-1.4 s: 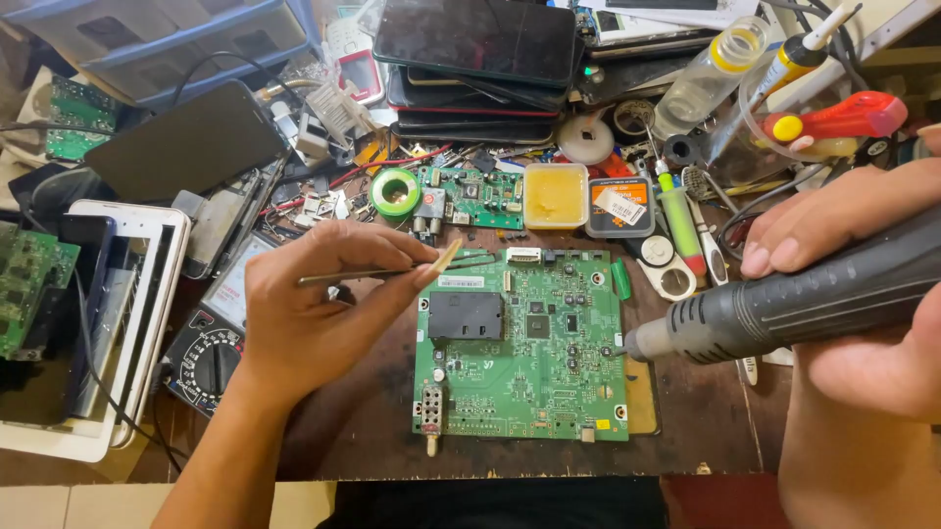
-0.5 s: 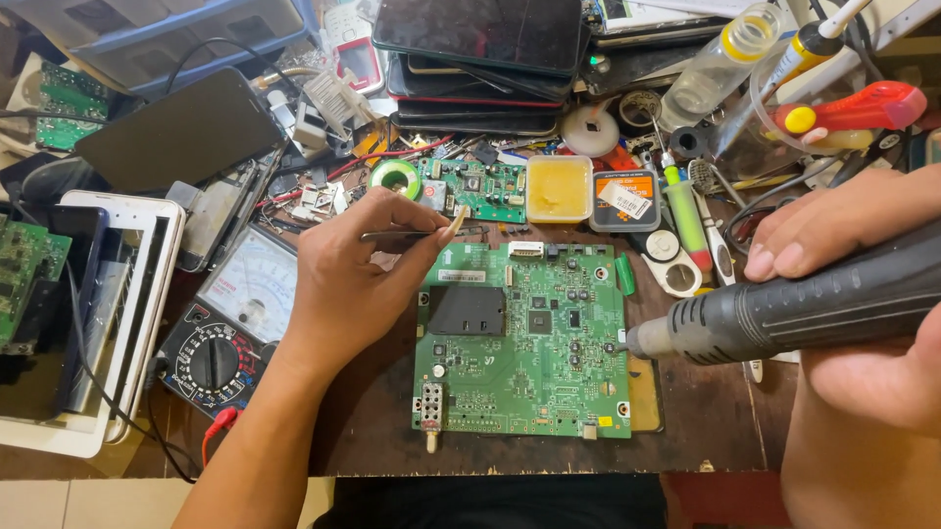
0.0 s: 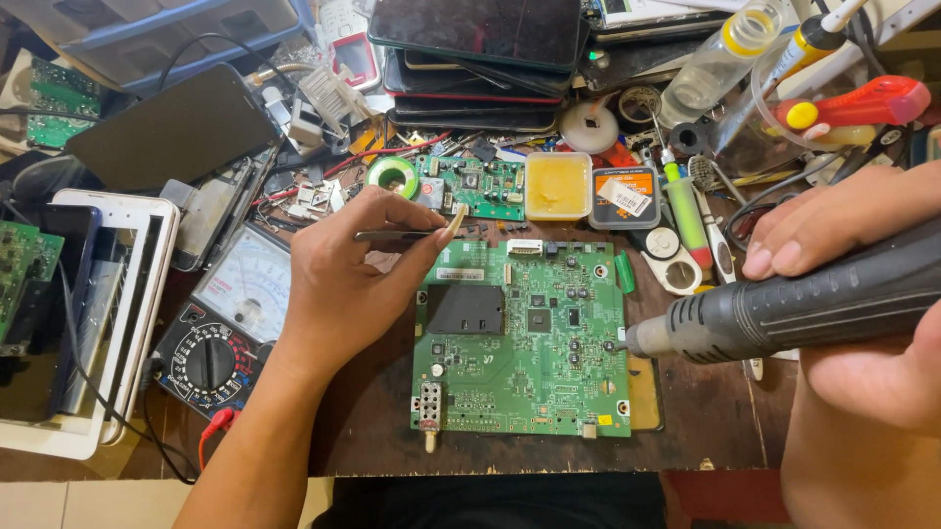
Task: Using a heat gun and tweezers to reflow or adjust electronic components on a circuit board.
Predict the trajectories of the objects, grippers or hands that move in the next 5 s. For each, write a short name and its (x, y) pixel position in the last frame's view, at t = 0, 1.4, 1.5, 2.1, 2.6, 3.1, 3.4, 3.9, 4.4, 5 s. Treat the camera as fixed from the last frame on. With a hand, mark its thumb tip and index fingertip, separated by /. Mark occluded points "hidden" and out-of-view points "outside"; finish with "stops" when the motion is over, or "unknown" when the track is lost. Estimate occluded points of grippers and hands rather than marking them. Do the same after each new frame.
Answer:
black heat gun: (795, 304) (762, 280) (768, 272) (736, 262) (732, 256) (734, 259) (734, 267) (743, 271) (747, 274) (739, 274)
metal tweezers: (416, 234) (486, 324) (485, 324) (486, 320) (480, 317) (482, 319) (484, 322) (487, 325) (488, 309) (482, 309)
left hand: (442, 232)/(429, 229) (517, 328)/(496, 322) (515, 329)/(495, 322) (514, 322)/(496, 315) (512, 316)/(491, 309) (512, 319)/(495, 312) (514, 324)/(497, 317) (520, 329)/(499, 323) (514, 315)/(509, 296) (514, 313)/(511, 294)
right hand: outside/(810, 268) (840, 265)/(824, 180) (864, 255)/(799, 178) (796, 240)/(783, 171) (798, 250)/(804, 166) (807, 253)/(821, 158) (814, 262)/(741, 230) (816, 261)/(789, 180) (826, 271)/(824, 168) (820, 274)/(810, 168)

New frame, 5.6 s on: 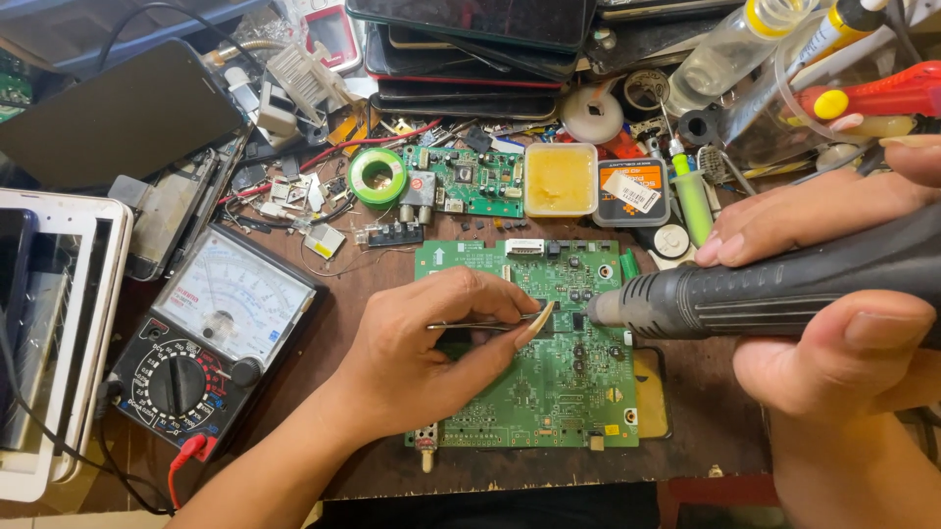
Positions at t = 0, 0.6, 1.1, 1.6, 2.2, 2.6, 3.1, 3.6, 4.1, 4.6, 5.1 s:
right hand: (883, 297)/(782, 227) (885, 306)/(865, 174) (887, 319)/(832, 197) (872, 320)/(750, 264) (877, 315)/(756, 261) (883, 320)/(821, 202) (879, 318)/(787, 218) (875, 307)/(813, 200) (886, 315)/(846, 190) (872, 289)/(818, 192) (844, 285)/(765, 290)

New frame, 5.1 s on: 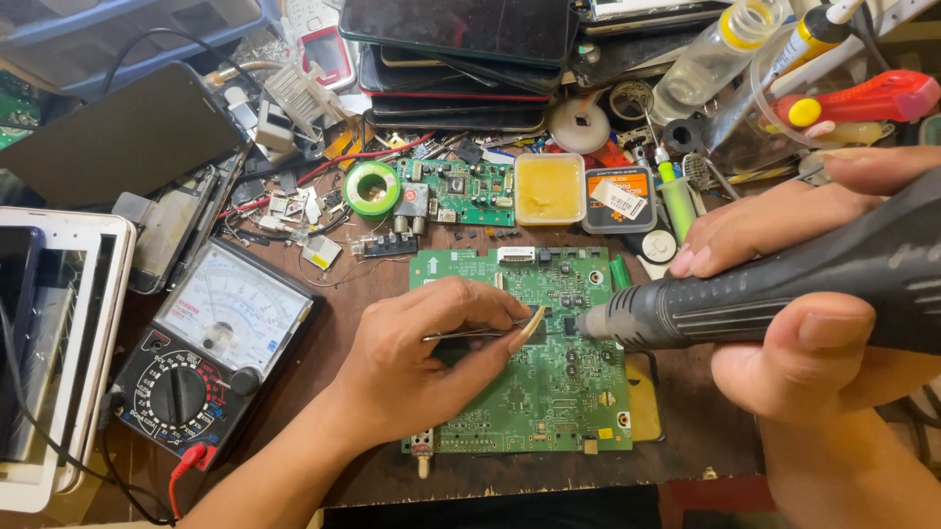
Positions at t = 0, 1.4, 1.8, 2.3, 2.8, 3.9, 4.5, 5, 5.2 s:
right hand: (806, 283)/(741, 291) (804, 282)/(739, 289) (803, 285)/(748, 272) (821, 279)/(777, 246) (797, 279)/(739, 278) (823, 289)/(721, 278) (829, 289)/(801, 214) (813, 278)/(802, 189) (810, 280)/(730, 278)

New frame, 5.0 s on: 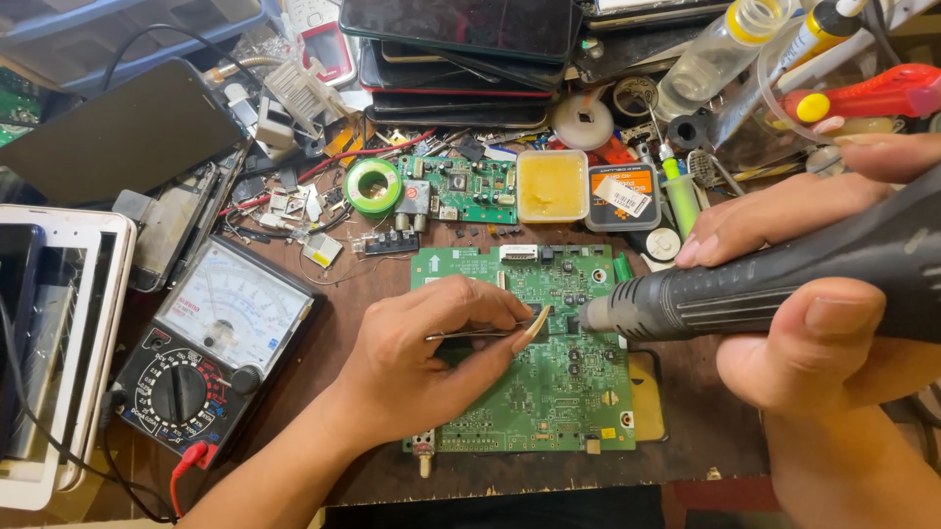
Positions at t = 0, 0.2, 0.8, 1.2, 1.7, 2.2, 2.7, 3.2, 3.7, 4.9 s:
left hand: (526, 336)/(519, 316) (525, 338)/(519, 318) (525, 336)/(519, 320) (525, 336)/(519, 320) (525, 336)/(519, 320) (526, 336)/(519, 320) (525, 336)/(516, 320) (529, 339)/(519, 320) (527, 339)/(521, 319) (522, 341)/(508, 344)
right hand: (823, 277)/(810, 186) (819, 279)/(736, 277) (824, 287)/(728, 280) (830, 277)/(733, 269) (831, 291)/(743, 271) (848, 283)/(824, 174) (835, 285)/(787, 193) (849, 287)/(834, 171) (840, 279)/(786, 200) (843, 280)/(749, 276)

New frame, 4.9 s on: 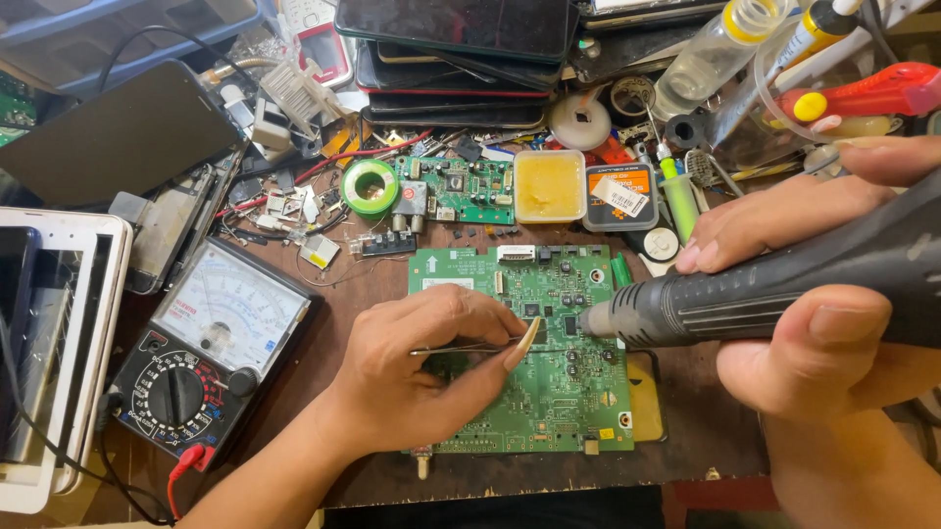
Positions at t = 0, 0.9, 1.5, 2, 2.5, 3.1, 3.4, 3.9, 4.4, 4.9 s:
metal tweezers: (485, 348) (477, 365) (478, 364) (478, 363) (453, 375) (469, 378) (470, 378) (471, 349) (480, 340) (480, 341)
left hand: (519, 343)/(505, 346) (514, 362)/(498, 364) (517, 361)/(497, 360) (517, 359)/(497, 359) (495, 371)/(477, 368) (506, 375)/(485, 377) (506, 376)/(485, 375) (518, 344)/(492, 345) (520, 337)/(501, 333) (518, 335)/(500, 335)
right hand: (838, 281)/(745, 277) (814, 281)/(734, 273) (816, 280)/(720, 280) (847, 287)/(828, 164) (836, 295)/(742, 251) (822, 288)/(771, 236) (842, 294)/(734, 271) (857, 288)/(793, 195) (824, 285)/(821, 195) (852, 284)/(752, 228)

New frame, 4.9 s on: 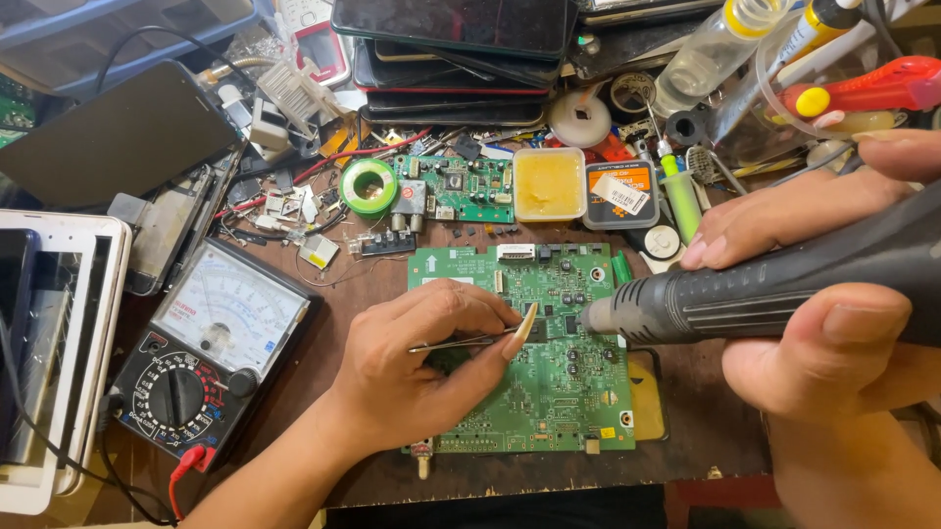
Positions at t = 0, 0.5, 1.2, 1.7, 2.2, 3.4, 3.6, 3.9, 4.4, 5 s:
black heat gun: (767, 294) (760, 298) (757, 290) (752, 289) stops
right hand: (852, 282)/(752, 226) (844, 287)/(820, 173) (844, 277)/(810, 180) (834, 277)/(820, 172) (838, 280)/(804, 175) (848, 290)/(842, 161) (844, 277)/(777, 201) (831, 276)/(763, 208) (791, 286)/(827, 175) (826, 286)/(748, 227)

